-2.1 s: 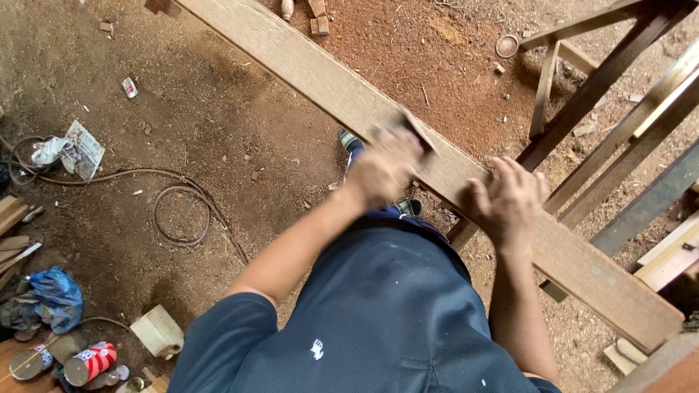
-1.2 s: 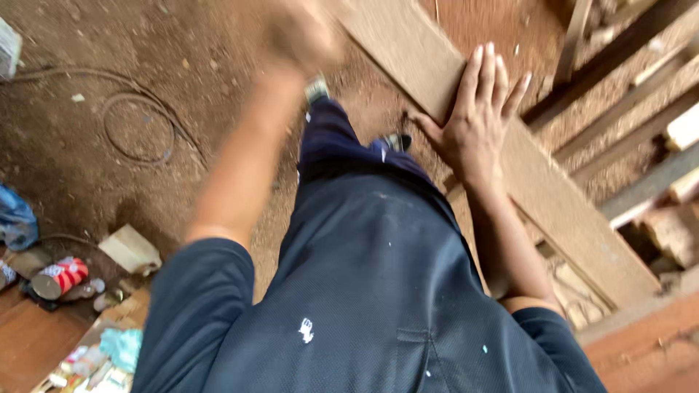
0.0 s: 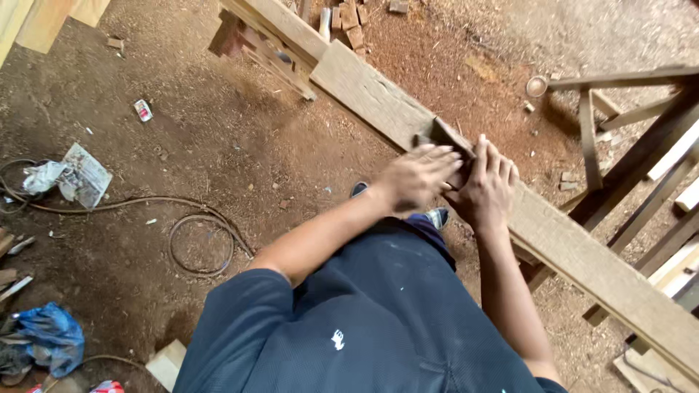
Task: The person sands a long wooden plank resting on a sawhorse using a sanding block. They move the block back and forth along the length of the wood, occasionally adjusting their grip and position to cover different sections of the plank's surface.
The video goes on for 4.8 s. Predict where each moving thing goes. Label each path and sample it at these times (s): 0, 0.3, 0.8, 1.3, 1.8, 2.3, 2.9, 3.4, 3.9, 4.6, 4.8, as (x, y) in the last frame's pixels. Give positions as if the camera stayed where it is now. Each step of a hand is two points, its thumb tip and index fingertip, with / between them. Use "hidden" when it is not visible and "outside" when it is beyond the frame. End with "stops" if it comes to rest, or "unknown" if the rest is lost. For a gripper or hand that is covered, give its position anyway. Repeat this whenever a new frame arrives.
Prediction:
folded dark sandpaper pad: (448, 146) (312, 54) (337, 50) (321, 52) (384, 95) (450, 157) (406, 121) (477, 172) (550, 248) (460, 163) (528, 211)
left hand: (440, 169)/(451, 160) (331, 65)/(335, 52) (356, 75)/(362, 57) (357, 88)/(357, 66) (391, 117)/(400, 109) (455, 216)/(473, 173) (399, 74)/(402, 59) (398, 101)/(395, 72) (473, 156)/(490, 133) (472, 147)/(474, 134) (471, 157)/(477, 132)
right hand: (441, 175)/(487, 129) (426, 188)/(483, 141) (438, 194)/(485, 139) (432, 189)/(484, 140) (437, 189)/(491, 142) (449, 206)/(520, 163) (370, 141)/(416, 99) (440, 169)/(473, 162) (520, 223)/(578, 242) (442, 162)/(478, 148) (506, 186)/(546, 182)

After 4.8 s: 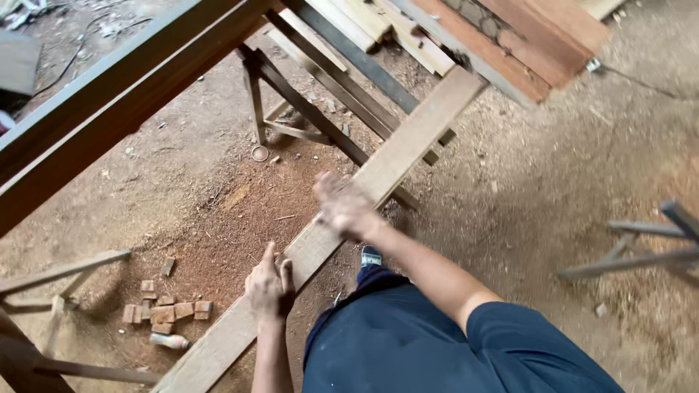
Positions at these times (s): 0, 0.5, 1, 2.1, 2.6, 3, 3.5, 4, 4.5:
folded dark sandpaper pad: (336, 199) (308, 238) (303, 244) (365, 172) (332, 209) (340, 188) (396, 148) (420, 116) (395, 144)
left hand: (283, 256)/(267, 240) (279, 251)/(266, 243) (288, 236)/(266, 222) (343, 249)/(304, 206) (344, 251)/(306, 210) (346, 251)/(308, 208) (348, 254)/(313, 210) (353, 230)/(315, 190) (386, 210)/(345, 170)
right hand: (312, 221)/(313, 184) (308, 254)/(291, 224) (306, 262)/(292, 226) (354, 180)/(359, 147) (323, 210)/(313, 183) (331, 188)/(331, 169) (378, 163)/(388, 129) (404, 115)/(410, 85) (383, 147)/(383, 119)

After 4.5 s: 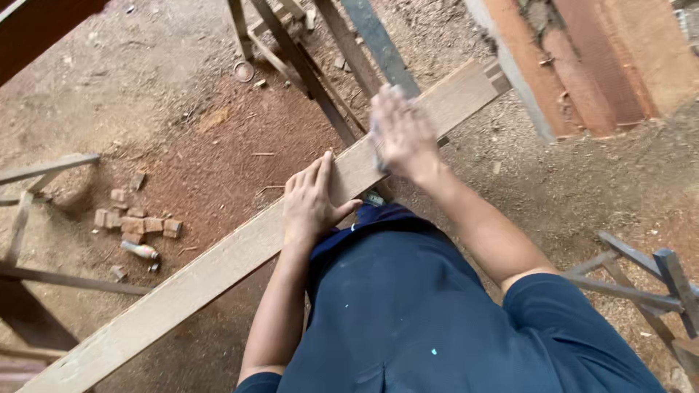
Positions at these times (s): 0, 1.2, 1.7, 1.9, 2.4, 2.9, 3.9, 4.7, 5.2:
folded dark sandpaper pad: (388, 129) (454, 90) (433, 114) (435, 107) (492, 99) (381, 174) (421, 126) (437, 98) (452, 69)
left hand: (362, 206)/(322, 151) (359, 205)/(324, 151) (360, 205)/(325, 152) (359, 205)/(325, 153) (356, 205)/(322, 154) (355, 204)/(322, 152) (363, 210)/(324, 153) (381, 187)/(355, 135) (384, 190)/(359, 136)
right hand: (373, 131)/(380, 94) (472, 102)/(466, 72) (414, 137)/(434, 112) (426, 120)/(441, 98) (453, 118)/(457, 108) (413, 152)/(425, 127) (401, 150)/(406, 124) (412, 117)/(455, 85) (435, 94)/(459, 75)

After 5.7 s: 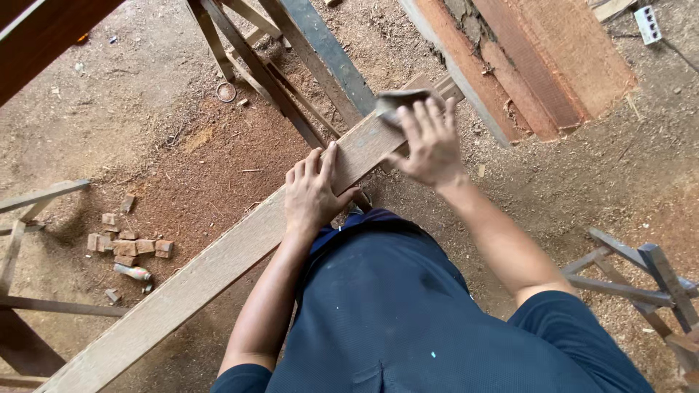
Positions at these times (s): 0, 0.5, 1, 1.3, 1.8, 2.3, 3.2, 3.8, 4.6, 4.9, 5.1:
folded dark sandpaper pad: (402, 109) (373, 138) (397, 109) (408, 90) (396, 128) (400, 120) (383, 143) (407, 114) (404, 122) (427, 99) (396, 132)
right hand: (391, 142)/(408, 107) (390, 144)/(385, 142) (371, 148)/(373, 114) (378, 139)/(405, 90) (384, 170)/(410, 109) (378, 164)/(397, 117) (366, 184)/(399, 134) (374, 150)/(390, 112) (397, 141)/(394, 135) (404, 133)/(402, 124) (394, 147)/(393, 134)

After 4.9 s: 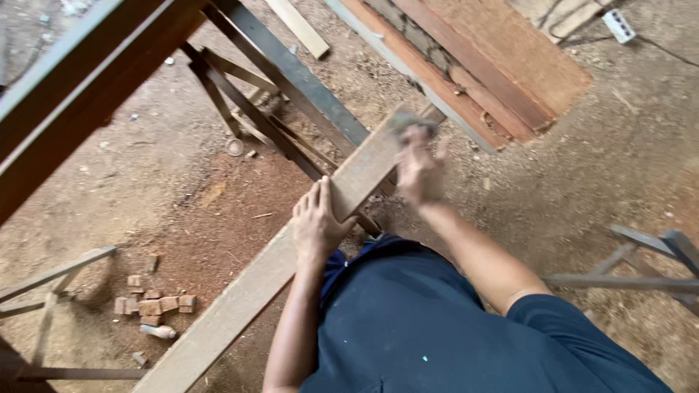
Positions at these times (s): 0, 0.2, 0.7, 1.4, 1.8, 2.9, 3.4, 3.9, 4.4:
folded dark sandpaper pad: (412, 128) (386, 160) (382, 166) (356, 178) (425, 101) (366, 183) (339, 211) (392, 144) (360, 167)
left hand: (358, 219)/(322, 177) (360, 219)/(320, 178) (361, 213)/(321, 178) (360, 226)/(308, 179) (334, 221)/(292, 201) (335, 247)/(290, 207) (331, 247)/(290, 208) (337, 237)/(292, 213) (336, 237)/(292, 215)
right hand: (394, 161)/(392, 152) (386, 174)/(384, 162) (396, 178)/(378, 166) (358, 195)/(362, 174) (402, 120)/(419, 109) (374, 200)/(364, 205) (352, 220)/(346, 218) (383, 156)/(385, 154) (352, 183)/(356, 175)

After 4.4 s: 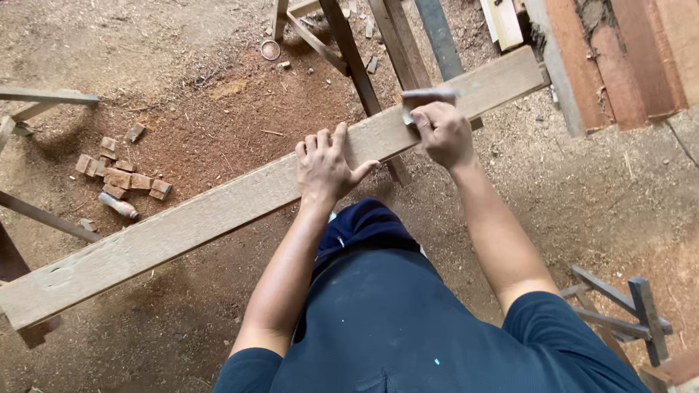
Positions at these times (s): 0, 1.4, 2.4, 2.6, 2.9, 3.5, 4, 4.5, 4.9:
folded dark sandpaper pad: (427, 105) (300, 110) (314, 119) (313, 122) (303, 118) (304, 112) (302, 116) (326, 119) (321, 123)
left hand: (376, 165)/(339, 125) (294, 120)/(291, 106) (311, 129)/(302, 110) (308, 123)/(290, 111) (297, 134)/(293, 132) (318, 144)/(300, 133) (301, 142)/(297, 135) (330, 158)/(319, 122) (312, 147)/(304, 147)
right hand: (412, 118)/(416, 113) (311, 107)/(306, 98) (332, 117)/(314, 105) (334, 118)/(315, 100) (311, 130)/(317, 105) (319, 107)/(308, 104) (314, 113)/(324, 94) (333, 112)/(316, 110) (327, 120)/(319, 117)

